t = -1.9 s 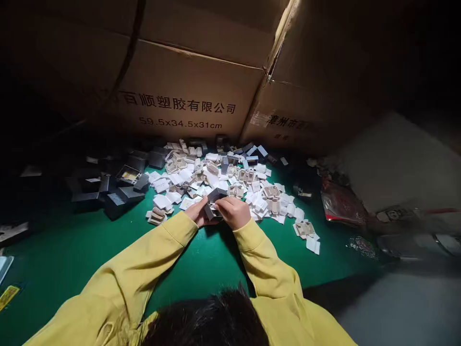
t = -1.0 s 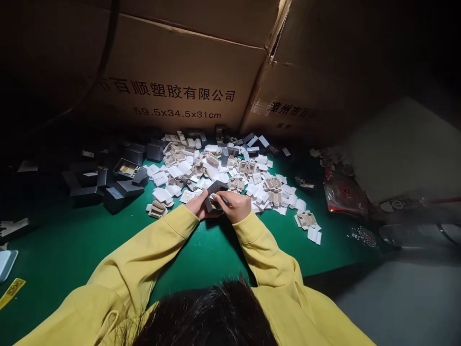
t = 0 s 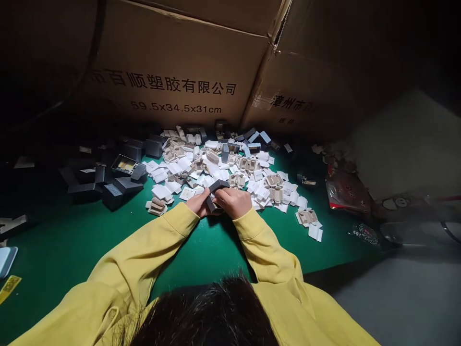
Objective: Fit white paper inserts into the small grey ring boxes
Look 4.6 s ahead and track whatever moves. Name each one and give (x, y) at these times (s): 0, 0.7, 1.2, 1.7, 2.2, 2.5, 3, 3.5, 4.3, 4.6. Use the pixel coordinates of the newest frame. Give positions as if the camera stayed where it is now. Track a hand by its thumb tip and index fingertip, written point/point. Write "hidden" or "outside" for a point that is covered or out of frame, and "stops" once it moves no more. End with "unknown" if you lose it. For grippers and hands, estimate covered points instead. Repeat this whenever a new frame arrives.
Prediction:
grey hinged ring box: (216, 195) (205, 184) (180, 173) (183, 176) (207, 186) (211, 191) (213, 193) (215, 194) (212, 190) (212, 189)
white paper insert: hidden hidden hidden (208, 178) (226, 179) (223, 182) (217, 186) (217, 189) (212, 187) (213, 186)
left hand: (208, 189)/(220, 192) (194, 176)/(211, 178) (169, 167)/(191, 163) (172, 170)/(194, 166) (197, 179)/(216, 181) (202, 185)/(219, 188) (208, 185)/(220, 187) (209, 186)/(219, 187) (205, 186)/(214, 190) (205, 186)/(214, 189)
right hand: (210, 196)/(218, 198) (230, 183)/(220, 178) (210, 189)/(209, 179) (204, 184)/(202, 172) (226, 183)/(230, 176) (228, 181)/(231, 182) (226, 185)/(223, 186) (224, 185)/(220, 187) (221, 193)/(213, 182) (221, 192)/(214, 182)

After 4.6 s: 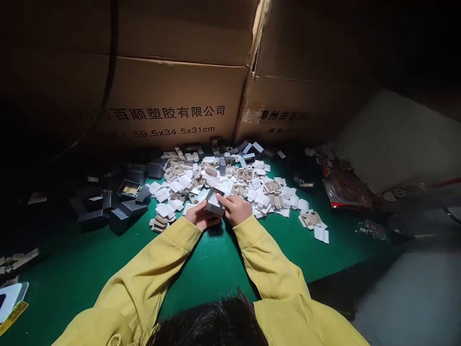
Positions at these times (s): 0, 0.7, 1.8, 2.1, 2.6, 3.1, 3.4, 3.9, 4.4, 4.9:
grey hinged ring box: (215, 203) (211, 199) (199, 194) (197, 194) (199, 198) (202, 197) (204, 198) (207, 200) (210, 198) (214, 203)
white paper insert: (215, 200) (211, 200) (199, 198) (197, 197) (199, 201) (202, 202) (203, 203) (206, 204) (211, 201) hidden
left hand: (207, 200)/(217, 202) (203, 198)/(213, 198) (192, 193)/(209, 196) (190, 192)/(204, 194) (190, 196)/(203, 195) (193, 195)/(205, 195) (195, 197)/(204, 194) (198, 197)/(207, 195) (205, 197)/(212, 195) (208, 200)/(213, 195)
right hand: (223, 205)/(215, 195) (240, 195)/(237, 184) (222, 200)/(222, 189) (220, 201)/(219, 191) (221, 206)/(219, 191) (219, 211)/(215, 198) (219, 210)/(215, 195) (218, 212)/(212, 197) (224, 203)/(224, 191) (217, 209)/(216, 202)

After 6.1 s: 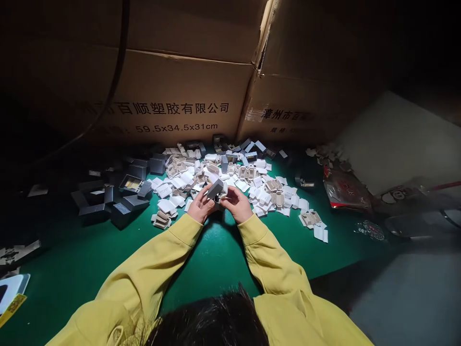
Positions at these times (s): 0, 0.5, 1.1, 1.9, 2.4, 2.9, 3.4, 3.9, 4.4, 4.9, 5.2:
white paper insert: (223, 196) (221, 196) (213, 194) (221, 198) (223, 200) hidden hidden hidden (211, 191) stops
left hand: (215, 200)/(210, 184) (213, 197)/(210, 184) (207, 192)/(206, 183) (215, 200)/(213, 186) (215, 200)/(214, 186) (215, 200)/(215, 188) (214, 199)/(215, 188) (214, 200)/(212, 187) (208, 195)/(206, 183) stops
right hand: (218, 200)/(221, 189) (218, 204)/(221, 192) (214, 206)/(212, 198) (216, 200)/(221, 195) (220, 201)/(219, 198) (217, 204)/(214, 202) (215, 203)/(212, 204) (213, 202)/(210, 206) (206, 211)/(205, 201) (212, 207)/(207, 199) (210, 211)/(206, 203)

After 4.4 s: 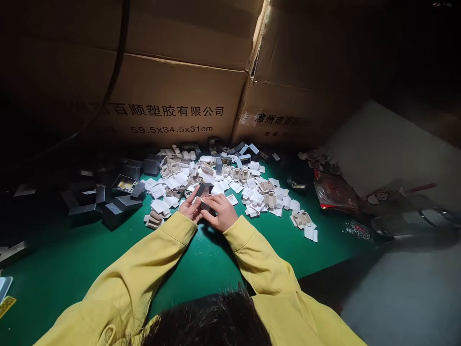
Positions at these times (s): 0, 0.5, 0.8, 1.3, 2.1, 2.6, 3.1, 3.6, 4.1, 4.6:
grey hinged ring box: (204, 198) (204, 196) (204, 197) (213, 201) (214, 202) (216, 204) (222, 199) (243, 178) (117, 168) hidden
left hand: (202, 197)/(201, 185) (203, 196)/(201, 187) (201, 196)/(200, 186) (211, 208)/(210, 193) (211, 208)/(212, 197) (213, 210)/(216, 201) (214, 207)/(223, 197) (250, 189)/(251, 173) (121, 168)/(103, 157) (136, 186)/(133, 186)
right hand: (200, 212)/(199, 202) (206, 208)/(201, 201) (203, 212)/(200, 204) (209, 205)/(210, 204) (209, 203)/(208, 203) (208, 204)/(209, 202) (209, 207)/(214, 195) (264, 187)/(270, 181) (229, 196)/(224, 194) (228, 195)/(225, 204)

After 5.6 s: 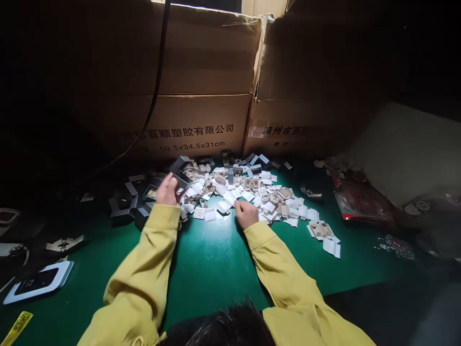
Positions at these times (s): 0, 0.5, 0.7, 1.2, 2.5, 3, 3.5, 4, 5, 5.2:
grey hinged ring box: (179, 176) (213, 197) (217, 198) (220, 203) (219, 201) (219, 203) (224, 205) stops
white paper insert: hidden (225, 186) (231, 185) (240, 191) (233, 200) (241, 196) (228, 199) (225, 208) (222, 208) (221, 208)
left hand: (177, 178)/(177, 171) (207, 198)/(215, 200) (211, 200)/(219, 202) (212, 203)/(219, 204) (213, 203)/(218, 204) (214, 203)/(218, 202) (217, 206)/(221, 200) stops
right hand: (236, 201)/(237, 213) (223, 191)/(224, 189) (226, 190)/(226, 186) (241, 196)/(244, 191) (231, 197)/(239, 202) (241, 191)/(241, 198) (228, 202)/(223, 204) (222, 209)/(219, 210) (223, 207)/(218, 203) (222, 205)/(218, 203)

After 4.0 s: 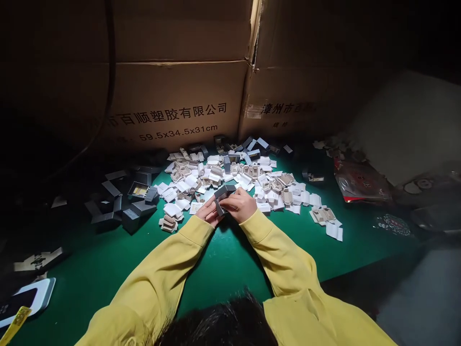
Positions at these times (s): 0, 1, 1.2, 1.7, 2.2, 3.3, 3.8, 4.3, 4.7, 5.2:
grey hinged ring box: (223, 198) (222, 198) (222, 197) (224, 198) (224, 198) (179, 190) (178, 191) (194, 193) (199, 192) (214, 198)
white paper insert: (224, 201) (220, 202) (220, 202) (222, 203) (223, 202) (182, 196) (181, 196) (195, 198) (200, 198) (213, 199)
white paper insert: hidden hidden hidden hidden hidden (204, 207) (200, 205) (216, 200) (219, 201) (221, 199)
left hand: (217, 203)/(221, 193) (212, 199)/(217, 192) (214, 200)/(217, 190) (214, 201)/(218, 193) (215, 200)/(218, 195) (176, 194)/(185, 185) (173, 195)/(183, 184) (186, 195)/(195, 190) (193, 197)/(203, 192) (205, 199)/(211, 197)
right hand: (221, 203)/(217, 204) (222, 200)/(215, 197) (220, 199)/(216, 197) (220, 198)/(220, 197) (220, 197)/(222, 199) (209, 209)/(206, 200) (201, 210)/(197, 204) (222, 203)/(214, 199) (228, 193)/(218, 191) (225, 192)/(222, 188)

